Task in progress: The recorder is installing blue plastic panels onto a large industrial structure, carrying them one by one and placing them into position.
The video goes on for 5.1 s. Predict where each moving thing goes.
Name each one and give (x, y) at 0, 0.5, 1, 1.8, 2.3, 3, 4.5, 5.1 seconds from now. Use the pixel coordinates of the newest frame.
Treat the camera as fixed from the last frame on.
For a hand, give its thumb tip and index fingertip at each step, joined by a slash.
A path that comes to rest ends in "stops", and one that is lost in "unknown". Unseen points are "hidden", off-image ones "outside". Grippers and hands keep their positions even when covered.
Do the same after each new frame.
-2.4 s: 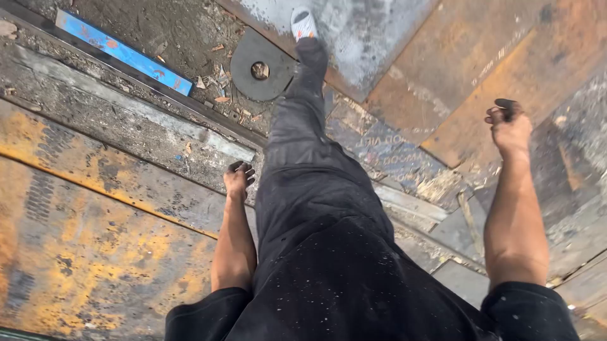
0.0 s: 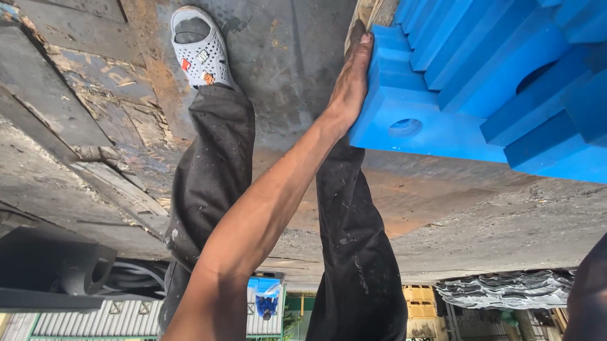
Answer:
stack of narrow blue panels: (455, 114) (396, 113) (363, 117) (367, 114) (335, 96) (349, 119) (295, 312) hidden
left hand: (359, 42)/(367, 34) (245, 33)/(288, 36) (209, 52)/(247, 40) (224, 42)/(264, 50) (216, 30)/(261, 41) (205, 19)/(252, 28) (89, 255)/(141, 238) outside

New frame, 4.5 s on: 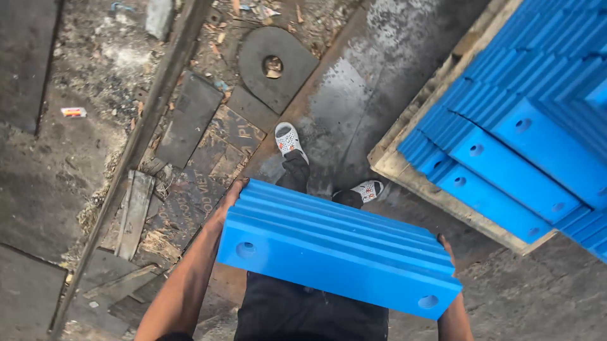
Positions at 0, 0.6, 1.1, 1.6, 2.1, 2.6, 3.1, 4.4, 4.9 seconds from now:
stack of narrow blue panels: (337, 251) (141, 158) outside hidden hidden hidden hidden hidden hidden
left hand: (244, 182)/(256, 191) outside/(63, 138) outside outside unknown
right hand: (441, 237)/(424, 238) outside unknown

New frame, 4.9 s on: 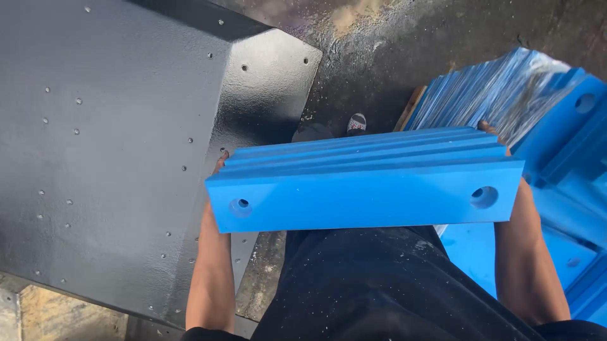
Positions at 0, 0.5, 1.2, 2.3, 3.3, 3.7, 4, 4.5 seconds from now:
stack of narrow blue panels: (365, 187) (252, 231) (134, 226) (30, 163) outside outside outside outside
left hand: (223, 154)/(240, 155) (169, 196)/(182, 196) (110, 204)/(121, 202) outside/(6, 153) outside outside outside outside
right hand: (491, 133)/(480, 125) (318, 213)/(316, 213) (159, 220)/(163, 221) (63, 151)/(64, 154) (15, 115)/(22, 118) outside/(8, 83) outside outside

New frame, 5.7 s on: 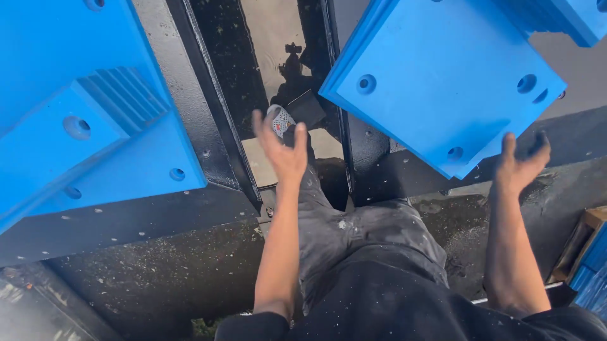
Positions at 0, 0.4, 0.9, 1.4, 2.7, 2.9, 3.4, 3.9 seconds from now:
stack of wide blue panels: (446, 81) (448, 64) (435, 96) (411, 96) outside outside hidden hidden
left hand: (301, 126)/(272, 111) (371, 89)/(336, 68) (355, 151)/(328, 126) (335, 162)/(305, 141) outside outside outside outside
right hand: (509, 142)/(542, 134) (502, 144)/(494, 135) (528, 134)/(522, 130) (512, 122)/(494, 117) outside outside outside unknown

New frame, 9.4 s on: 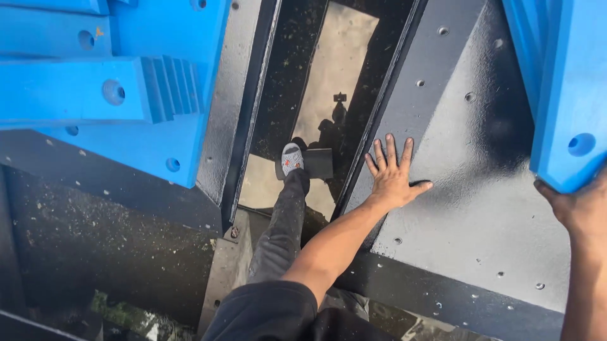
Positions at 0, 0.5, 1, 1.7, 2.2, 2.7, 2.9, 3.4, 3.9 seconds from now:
pair of angle-cut blue strips: (574, 95) (545, 133) (492, 156) outside outside hidden hidden hidden hidden
stack of long angle-cut blue strips: (524, 47) (524, 47) (524, 47) (524, 47) (524, 47) (571, 80) (573, 108) (480, 95) (426, 186)
left hand: (430, 187)/(408, 140) (521, 116)/(472, 84) (485, 177)/(472, 143) outside outside outside (380, 109)/(369, 86) (439, 164)/(402, 130) (395, 247)/(372, 216)
right hand: (538, 182)/(591, 152) (500, 218)/(565, 198) (442, 255)/(485, 238) (277, 83)/outside (342, 72)/(352, 43) (539, 156)/(569, 151) (572, 154)/(599, 130) (428, 196)/(499, 174) (401, 264)/(407, 257)

